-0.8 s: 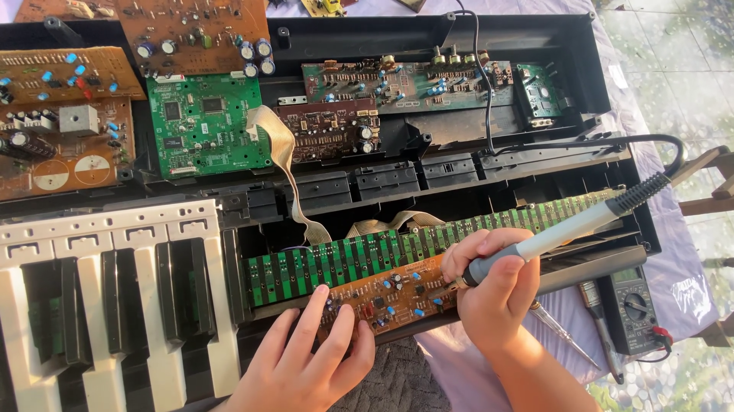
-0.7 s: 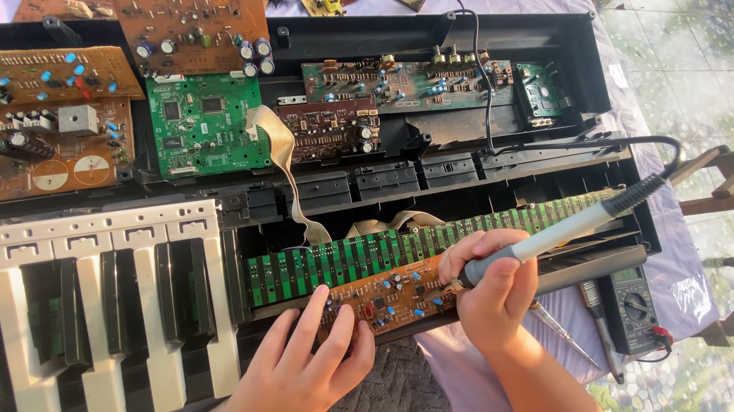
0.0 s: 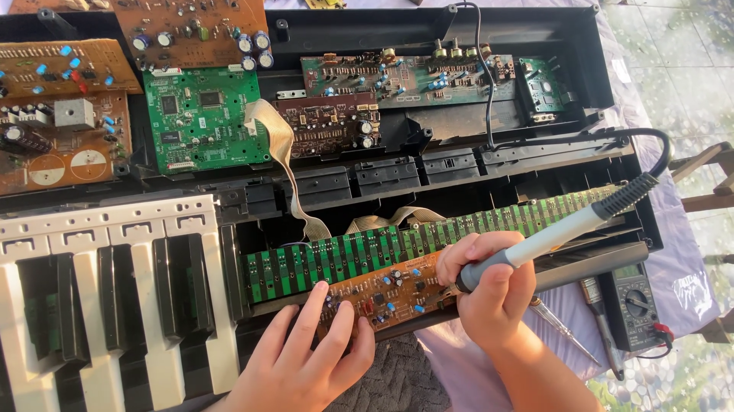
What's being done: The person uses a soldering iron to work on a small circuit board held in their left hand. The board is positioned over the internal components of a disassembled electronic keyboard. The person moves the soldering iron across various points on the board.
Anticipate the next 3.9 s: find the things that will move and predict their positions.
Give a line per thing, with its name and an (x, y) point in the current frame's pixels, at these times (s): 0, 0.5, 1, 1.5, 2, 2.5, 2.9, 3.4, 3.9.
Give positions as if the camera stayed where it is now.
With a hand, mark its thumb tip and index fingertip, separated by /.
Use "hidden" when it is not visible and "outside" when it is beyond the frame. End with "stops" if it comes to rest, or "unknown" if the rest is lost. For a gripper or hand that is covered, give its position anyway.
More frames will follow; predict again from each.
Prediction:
right hand: (504, 268)/(476, 257) (515, 268)/(485, 257) (509, 263)/(484, 255) (506, 257)/(482, 257) (505, 258)/(480, 255) (514, 257)/(486, 254) (506, 259)/(484, 256) (505, 257)/(483, 256) (509, 252)/(488, 251)

